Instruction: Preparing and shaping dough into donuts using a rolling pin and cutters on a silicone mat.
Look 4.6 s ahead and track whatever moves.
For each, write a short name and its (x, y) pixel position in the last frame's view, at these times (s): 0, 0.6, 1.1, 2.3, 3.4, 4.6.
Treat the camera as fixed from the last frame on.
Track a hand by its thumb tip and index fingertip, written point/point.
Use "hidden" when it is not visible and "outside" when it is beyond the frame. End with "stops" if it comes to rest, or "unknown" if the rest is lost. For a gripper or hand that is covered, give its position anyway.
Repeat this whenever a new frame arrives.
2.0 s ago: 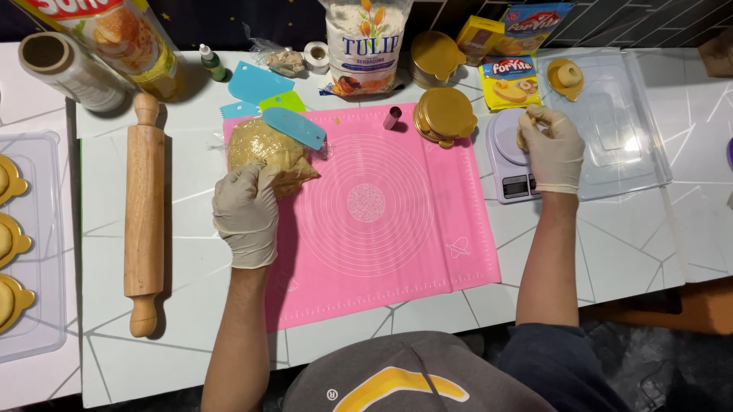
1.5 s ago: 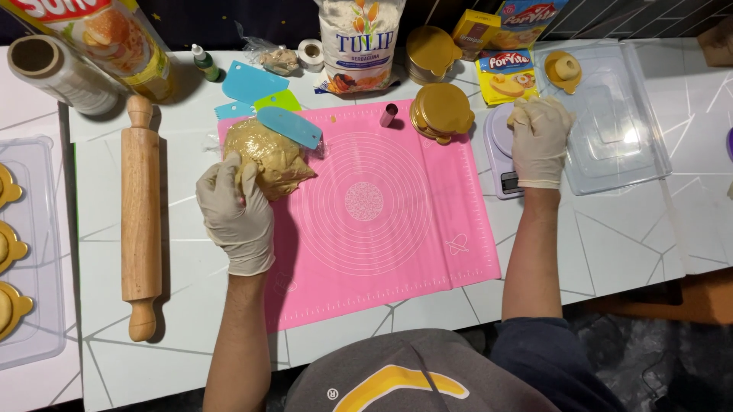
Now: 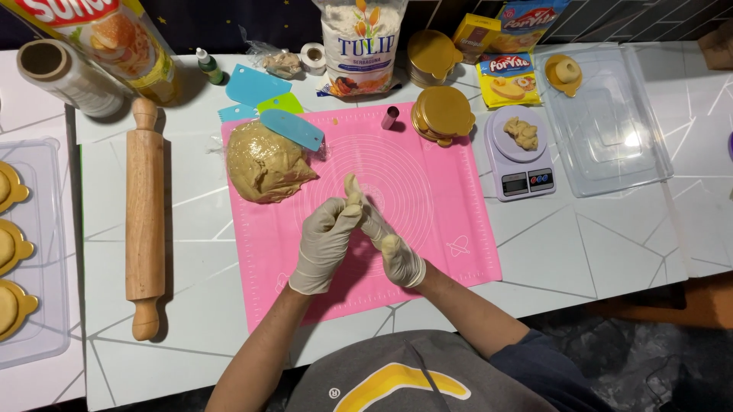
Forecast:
small scrap of dough: (512, 128) (512, 128) (512, 128) (512, 128) (504, 127) (387, 241)
left hand: (358, 206)/(356, 218) (367, 215)/(364, 231) (370, 213)/(361, 210) (371, 216)/(370, 231) (371, 217)/(376, 203) (358, 210)/(351, 200)
right hand: (383, 240)/(346, 201) (371, 232)/(350, 181) (420, 235)/(382, 177) (357, 250)/(354, 191) (500, 123)/(518, 115) (376, 236)/(381, 242)

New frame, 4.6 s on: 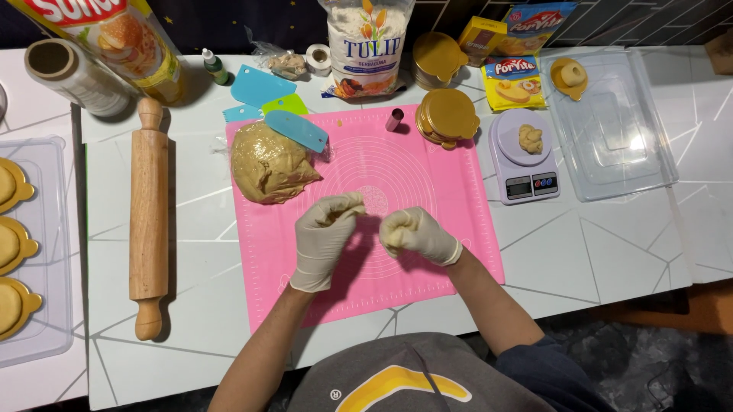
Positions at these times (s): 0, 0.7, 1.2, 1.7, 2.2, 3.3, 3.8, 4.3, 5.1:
small scrap of dough: (392, 243) (512, 129) (519, 135) (519, 135) (519, 135) (370, 216) (372, 218) (392, 225) (497, 146)
left hand: (363, 210)/(356, 200) (279, 168)/(272, 171) (318, 182)/(315, 170) (324, 188)/(322, 174) (317, 192)/(322, 176) (377, 213)/(369, 202) (373, 214)/(370, 214) (352, 205)/(352, 198) (281, 162)/(269, 185)
right hand: (380, 238)/(385, 243) (509, 125)/(521, 120) (387, 214)/(379, 197) (365, 231)/(359, 208) (413, 190)/(415, 174) (368, 223)/(368, 212) (369, 221)/(369, 211) (385, 212)/(383, 217) (511, 125)/(517, 121)

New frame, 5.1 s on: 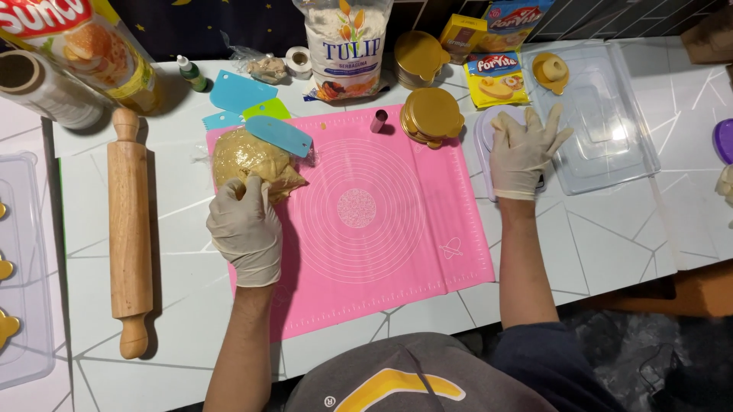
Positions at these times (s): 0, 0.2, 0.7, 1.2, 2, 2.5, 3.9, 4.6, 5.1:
small scrap of dough: (479, 145) (502, 126) (502, 126) (502, 126) (362, 219) (377, 244) (505, 129) stops
left hand: (262, 172)/(251, 195) (262, 179)/(252, 183) (260, 184)/(250, 180) (257, 181)/(243, 173) (377, 228)/(369, 205) (358, 217)/(349, 213) (352, 223)/(339, 218) (403, 260)/(389, 267) (401, 253)/(394, 251)
right hand: (493, 121)/(500, 118) (423, 175)/(416, 171) (336, 268)/(325, 249) (379, 206)/(374, 192) (364, 228)/(361, 209) (372, 253)/(372, 247) (374, 217)/(364, 205) (379, 207)/(367, 190) (377, 222)/(355, 185)

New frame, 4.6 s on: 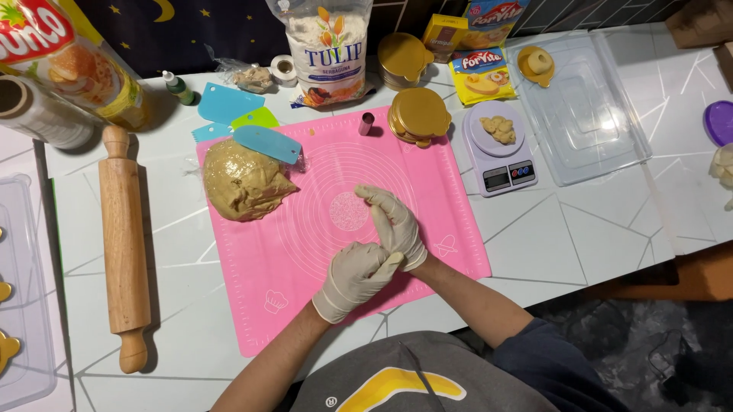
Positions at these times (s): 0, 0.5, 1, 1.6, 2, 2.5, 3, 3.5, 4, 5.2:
wooden rolling pin: (125, 247) (125, 247) (125, 247) (125, 247) (125, 247) (125, 247) (125, 247) (125, 247) (122, 247) (335, 202)
small dough portion: (503, 130) (503, 130) (503, 130) (498, 126) (420, 162) (352, 208) (339, 225) (338, 218) (340, 216) (349, 229)
left hand: (395, 260)/(382, 268) (392, 253)/(385, 251) (399, 259)/(389, 263) (347, 224)/(343, 229) (304, 201)/(302, 203) (353, 223)/(349, 205) (346, 241)/(338, 199) (321, 242)/(306, 203) (168, 249)/(105, 261) (347, 227)/(332, 181)
right hand: (369, 209)/(356, 192) (365, 224)/(343, 188) (387, 215)/(356, 202) (482, 127)/(504, 123) (412, 178)/(405, 154) (358, 218)/(355, 201) (342, 235)/(339, 231) (341, 243)/(340, 200) (335, 245)/(328, 203) (371, 179)/(380, 177)

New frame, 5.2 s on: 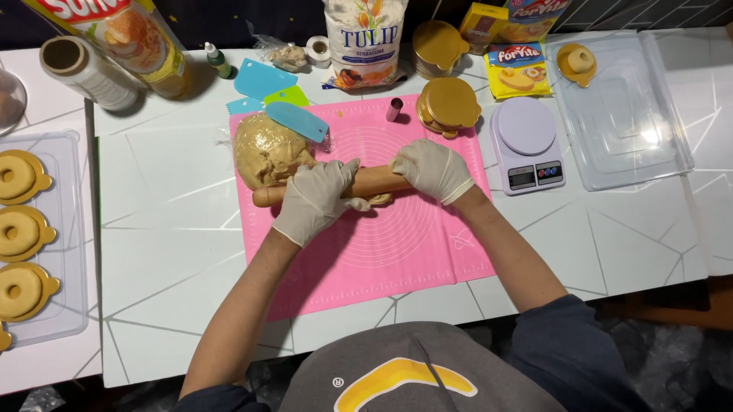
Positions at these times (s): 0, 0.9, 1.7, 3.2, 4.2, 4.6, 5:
wooden rolling pin: (357, 183) (357, 199) (353, 195) (350, 193) (356, 232) (349, 209) (356, 240)
left hand: (367, 209)/(356, 162) (361, 197)/(346, 167) (351, 183)/(340, 147) (345, 168)/(333, 131) (355, 246)/(342, 211) (344, 189)/(335, 156) (354, 255)/(341, 220)
right hand: (395, 164)/(404, 164) (392, 178)/(386, 159) (388, 169)/(385, 145) (392, 150)/(389, 130) (402, 234)/(400, 201) (398, 176)/(393, 149) (406, 250)/(407, 211)

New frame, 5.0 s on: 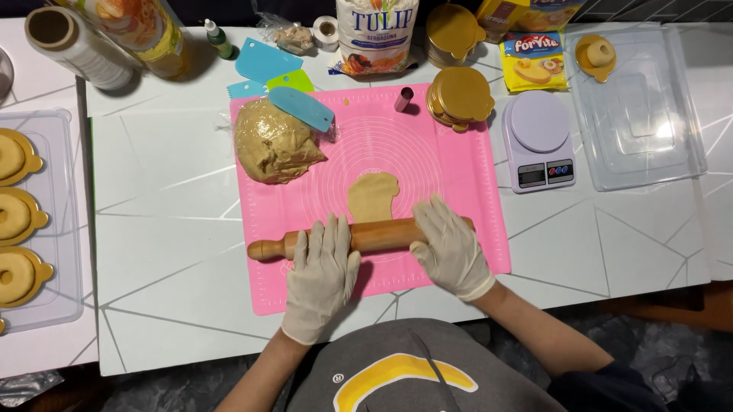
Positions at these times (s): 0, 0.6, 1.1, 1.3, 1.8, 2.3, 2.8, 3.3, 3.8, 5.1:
wooden rolling pin: (361, 238) (349, 177) (358, 207) (354, 177) (364, 217) (356, 176) (355, 182) (358, 208) (350, 169) (366, 212)
left hand: (357, 253)/(345, 217) (338, 138)/(326, 98) (365, 211)/(353, 171) (350, 143)/(339, 103) (377, 239)/(361, 197) (361, 160)/(346, 118) (362, 173)/(347, 132) (370, 224)/(358, 187) (356, 149)/(345, 109) (381, 225)/(356, 189)
right hand: (411, 249)/(413, 208) (387, 128)/(388, 100) (399, 218)/(403, 167) (387, 144)/(391, 92) (407, 234)/(410, 184) (392, 151)/(390, 125) (393, 167)/(392, 132) (397, 220)/(410, 181) (388, 140)/(387, 125) (405, 178)/(403, 163)

